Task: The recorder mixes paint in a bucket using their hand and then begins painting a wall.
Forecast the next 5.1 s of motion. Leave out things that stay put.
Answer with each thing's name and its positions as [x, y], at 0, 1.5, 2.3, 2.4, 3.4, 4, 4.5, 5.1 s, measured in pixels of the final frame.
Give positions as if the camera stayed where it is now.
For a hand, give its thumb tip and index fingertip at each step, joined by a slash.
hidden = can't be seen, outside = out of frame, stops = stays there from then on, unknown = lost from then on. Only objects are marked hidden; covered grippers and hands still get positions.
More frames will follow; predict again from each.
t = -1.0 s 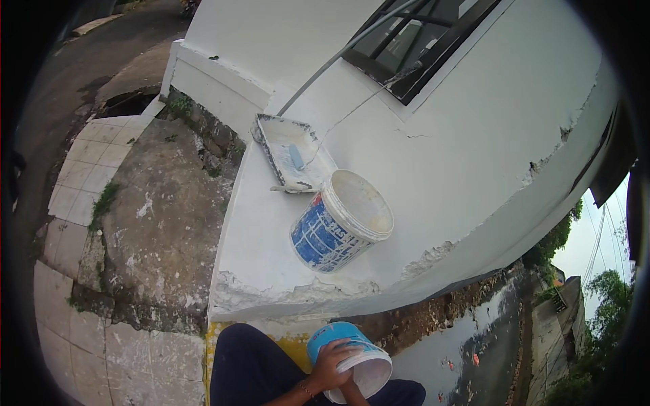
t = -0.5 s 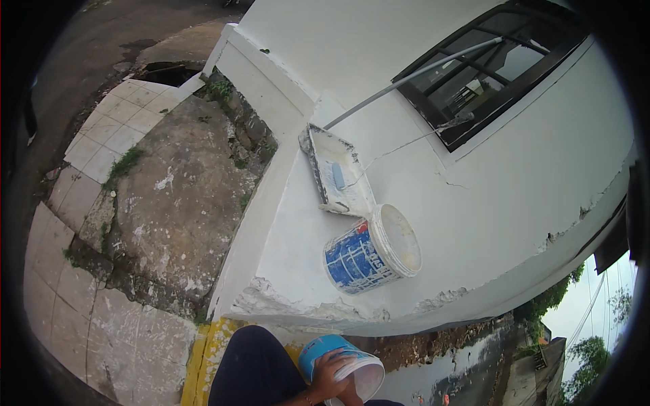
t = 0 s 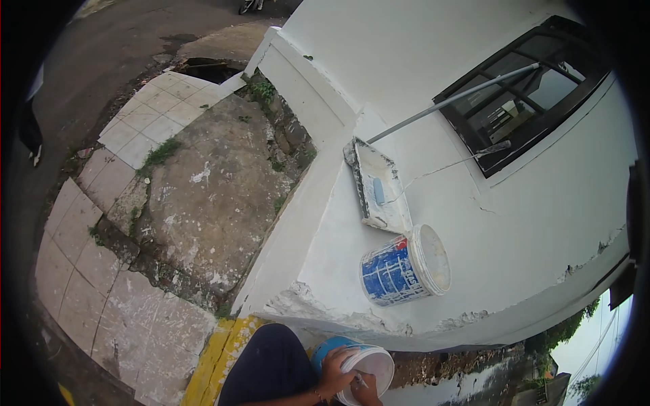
light blue and white paint bucket: [353, 370] [330, 378] [331, 379] [331, 379] [330, 380] [327, 377] [330, 379] [339, 381]
left hand: [351, 370]/[355, 351] [311, 333]/[310, 326] [315, 333]/[316, 323] [314, 332]/[315, 323] [316, 335]/[309, 334] [312, 330]/[309, 327] [315, 334]/[314, 327] [321, 335]/[318, 333]
right hand: [349, 379]/[347, 375] [309, 385]/[310, 378] [304, 385]/[304, 381] [306, 385]/[305, 381] [309, 384]/[307, 379] [307, 383]/[306, 379] [307, 384]/[307, 378] [314, 390]/[313, 382]

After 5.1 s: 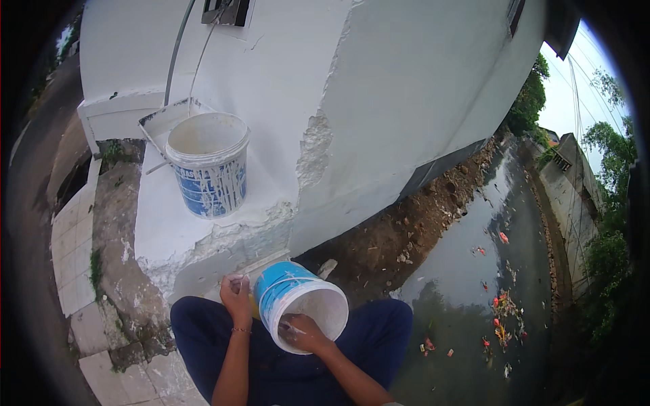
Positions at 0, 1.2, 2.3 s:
light blue and white paint bucket: [300, 306] [306, 305] [281, 281]
right hand: [281, 332]/[277, 324] [288, 333]/[286, 325] [285, 309]/[286, 302]

